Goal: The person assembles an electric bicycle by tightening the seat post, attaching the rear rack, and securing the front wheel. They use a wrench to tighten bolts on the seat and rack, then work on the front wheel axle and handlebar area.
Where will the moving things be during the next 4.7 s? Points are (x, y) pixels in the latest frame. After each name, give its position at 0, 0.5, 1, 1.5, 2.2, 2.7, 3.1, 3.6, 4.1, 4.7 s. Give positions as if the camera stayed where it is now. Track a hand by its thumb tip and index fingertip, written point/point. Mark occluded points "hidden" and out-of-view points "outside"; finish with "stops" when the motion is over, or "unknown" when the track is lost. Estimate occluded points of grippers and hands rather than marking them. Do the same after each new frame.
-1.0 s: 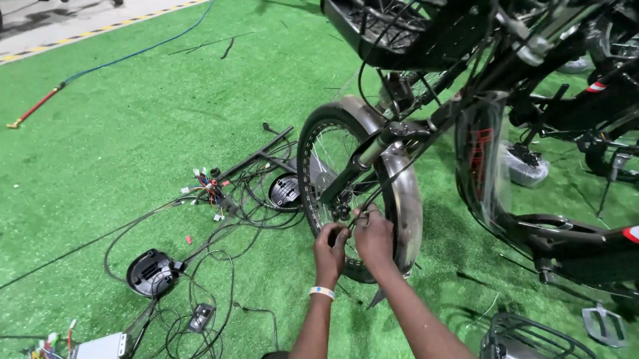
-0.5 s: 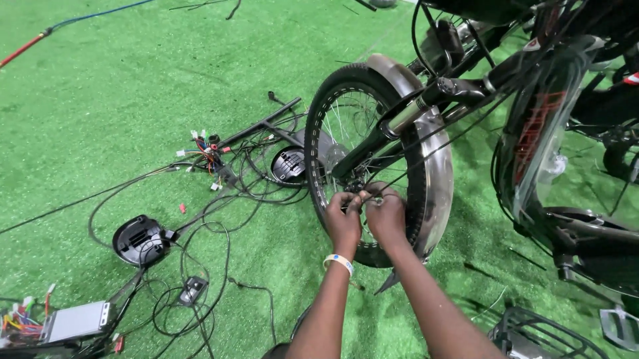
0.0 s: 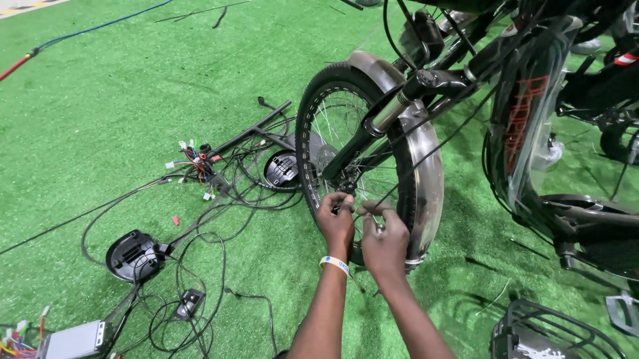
black brake cable with bare steel end: (367, 172) (362, 170) (366, 167) (363, 169) (366, 168) (366, 169) (364, 169) (350, 230) (358, 264) (360, 253)
thin black electrical wire: (434, 152) (436, 216) (440, 214) (438, 215) (440, 217) (442, 218) (437, 221) (475, 254) stops
left hand: (349, 198)/(347, 197) (353, 201)/(350, 196) (353, 200)/(350, 194) (354, 198)/(351, 195) (354, 199)/(353, 195) (357, 198)/(354, 195) (354, 203)/(356, 200) (350, 224)/(350, 224) (355, 252)/(355, 254) (365, 255)/(362, 265)
right hand: (368, 219)/(361, 206) (379, 323)/(378, 312) (381, 325)/(380, 317) (383, 324)/(384, 315) (382, 328)/(383, 318) (383, 328)/(385, 320) (382, 339)/(382, 330) (438, 315)/(437, 309) outside outside

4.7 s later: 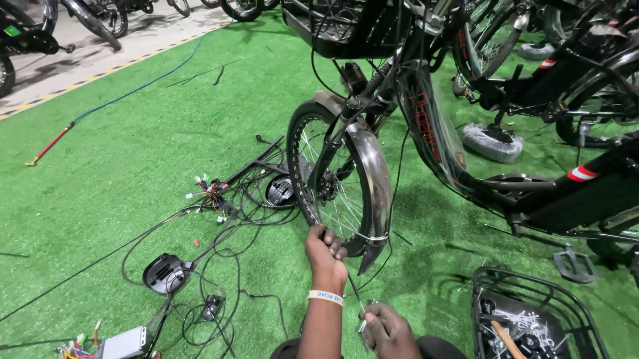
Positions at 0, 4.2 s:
black brake cable with bare steel end: (323, 227) (327, 189)
left hand: (324, 226)/(322, 232) (303, 225)/(303, 229)
right hand: (368, 315)/(361, 319) outside

